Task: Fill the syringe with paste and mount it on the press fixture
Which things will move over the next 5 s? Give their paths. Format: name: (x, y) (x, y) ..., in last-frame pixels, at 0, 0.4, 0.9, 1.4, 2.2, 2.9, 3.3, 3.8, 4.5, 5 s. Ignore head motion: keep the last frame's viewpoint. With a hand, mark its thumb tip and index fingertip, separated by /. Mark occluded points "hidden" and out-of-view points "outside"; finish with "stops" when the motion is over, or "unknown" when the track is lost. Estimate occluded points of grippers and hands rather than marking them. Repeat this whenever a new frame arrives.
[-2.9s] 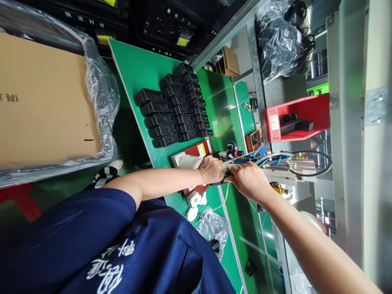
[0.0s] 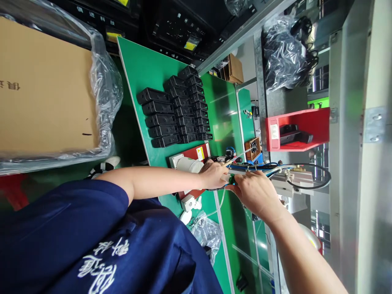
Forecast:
syringe with green cap: (230, 179) (230, 181) (237, 179) (244, 186) (243, 183) (238, 183) (234, 182) (228, 182) (226, 177) (225, 175)
wooden-handled spatula: (235, 158) (236, 167) (241, 165) (250, 170) (245, 158) (238, 164) (239, 169) (234, 169) (231, 166) (230, 163)
left hand: (225, 179)/(223, 178) (227, 185)/(218, 184) (231, 179)/(224, 180) (236, 184)/(235, 183) (239, 180)/(230, 185) (236, 181)/(224, 182) (233, 183)/(224, 183) (224, 184)/(221, 184) (223, 177)/(219, 179) (221, 176)/(220, 176)
right hand: (230, 180)/(239, 186) (233, 188)/(240, 186) (249, 175)/(246, 179) (258, 177)/(250, 181) (265, 195)/(259, 187) (256, 190)/(256, 192) (248, 187)/(249, 194) (238, 185)/(236, 191) (233, 180)/(231, 183) (234, 177)/(230, 179)

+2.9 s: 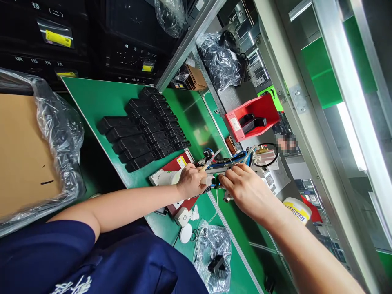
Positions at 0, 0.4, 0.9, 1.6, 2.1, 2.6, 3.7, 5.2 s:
syringe with green cap: (210, 180) (208, 181) (205, 182) (203, 178) (202, 176) (201, 178) (200, 176) (199, 172)
left hand: (210, 179)/(202, 184) (209, 182)/(202, 184) (204, 185)/(202, 186) (200, 179)/(199, 182) (199, 179)/(199, 178) (201, 179)/(200, 180) (201, 181)/(199, 178) (202, 178)/(199, 174)
right hand: (222, 182)/(224, 185) (217, 182)/(220, 188) (211, 183)/(212, 189) (208, 179)/(209, 182) (208, 176)/(207, 179) (206, 178)/(207, 181) (200, 180)/(205, 178) (196, 176)/(204, 172)

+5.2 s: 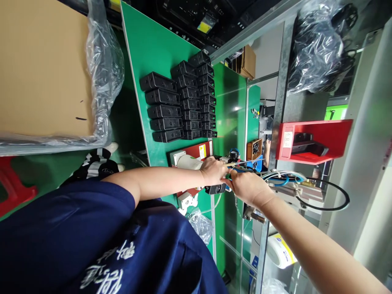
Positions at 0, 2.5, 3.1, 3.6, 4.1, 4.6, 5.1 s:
syringe with green cap: (227, 175) (236, 192) (239, 202) (239, 207) (237, 208) (238, 207) (241, 201)
wooden-handled spatula: (235, 164) (248, 290) (194, 209) (182, 207) (182, 201) (181, 197) (178, 202)
left hand: (227, 182)/(224, 176) (224, 185)/(220, 184) (228, 197)/(222, 186) (233, 203)/(224, 187) (233, 203)/(225, 188) (234, 202)/(226, 188) (228, 198)/(224, 184)
right hand: (224, 179)/(231, 177) (241, 282)/(239, 275) (188, 217)/(183, 215) (184, 206)/(178, 206) (184, 201)/(178, 201) (183, 196)/(177, 197) (182, 196)/(177, 200)

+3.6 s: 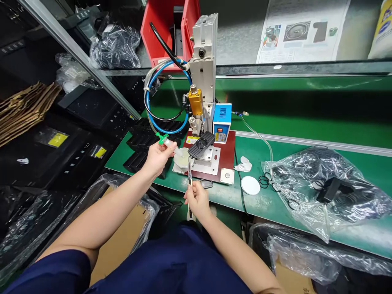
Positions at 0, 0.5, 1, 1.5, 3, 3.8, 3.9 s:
syringe with green cap: (168, 145) (168, 147) (169, 145) (162, 142) (154, 130) stops
wooden-handled spatula: (190, 188) (183, 186) (182, 184) (185, 189) (178, 177) (170, 174) (171, 174)
left hand: (179, 144)/(174, 145) (178, 144)/(174, 145) (178, 143)/(175, 144) (175, 147)/(172, 145) (143, 142)/(153, 141) stops
right hand: (188, 186)/(188, 191) (181, 185)/(181, 189) (180, 183)/(180, 188) (181, 184)/(183, 189) (177, 186)/(179, 188) (168, 182)/(171, 184) (169, 181)/(172, 183)

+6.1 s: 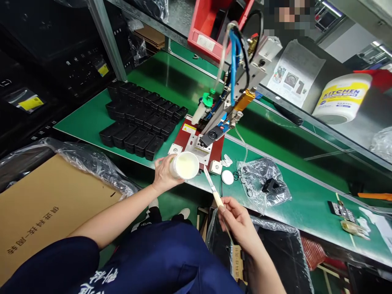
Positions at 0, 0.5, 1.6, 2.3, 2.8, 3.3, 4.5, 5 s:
wooden-handled spatula: (217, 199) (268, 218) (275, 212) (278, 214) (277, 213) (282, 214) (279, 207) (294, 221)
white paste jar: (184, 166) (235, 187) (248, 178) (250, 180) (249, 179) (249, 178) (248, 185) (247, 184)
left hand: (182, 178)/(177, 156) (229, 196)/(230, 174) (244, 187)/(246, 170) (244, 187)/(248, 171) (243, 186)/(246, 170) (244, 185)/(246, 169) (244, 191)/(245, 174) (242, 191)/(243, 171)
right hand: (218, 204)/(216, 207) (281, 233)/(271, 219) (284, 228)/(281, 215) (283, 226)/(281, 215) (281, 226)/(279, 215) (287, 226)/(283, 214) (291, 218)/(279, 211) (312, 233)/(293, 227)

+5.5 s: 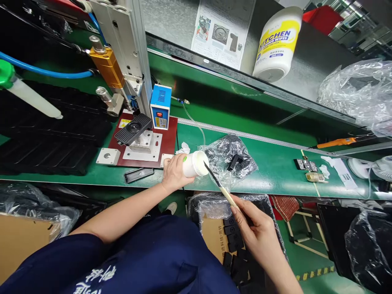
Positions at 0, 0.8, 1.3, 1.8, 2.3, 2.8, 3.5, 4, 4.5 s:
white paste jar: (195, 164) (200, 162) (205, 159) (206, 159) (202, 159) (201, 159) (203, 161) (207, 162) (207, 166)
left hand: (192, 175)/(187, 155) (195, 171)/(196, 154) (200, 168)/(199, 153) (201, 168)/(201, 153) (199, 168)/(199, 152) (199, 170)/(198, 154) (199, 170)/(199, 154) (203, 171)/(198, 154) (214, 178)/(209, 154)
right hand: (232, 210)/(226, 195) (232, 206)/(228, 193) (222, 206)/(222, 191) (226, 206)/(228, 190) (223, 208)/(225, 193) (223, 209)/(224, 193) (225, 208)/(226, 194) (222, 208)/(222, 195) (235, 216)/(222, 207)

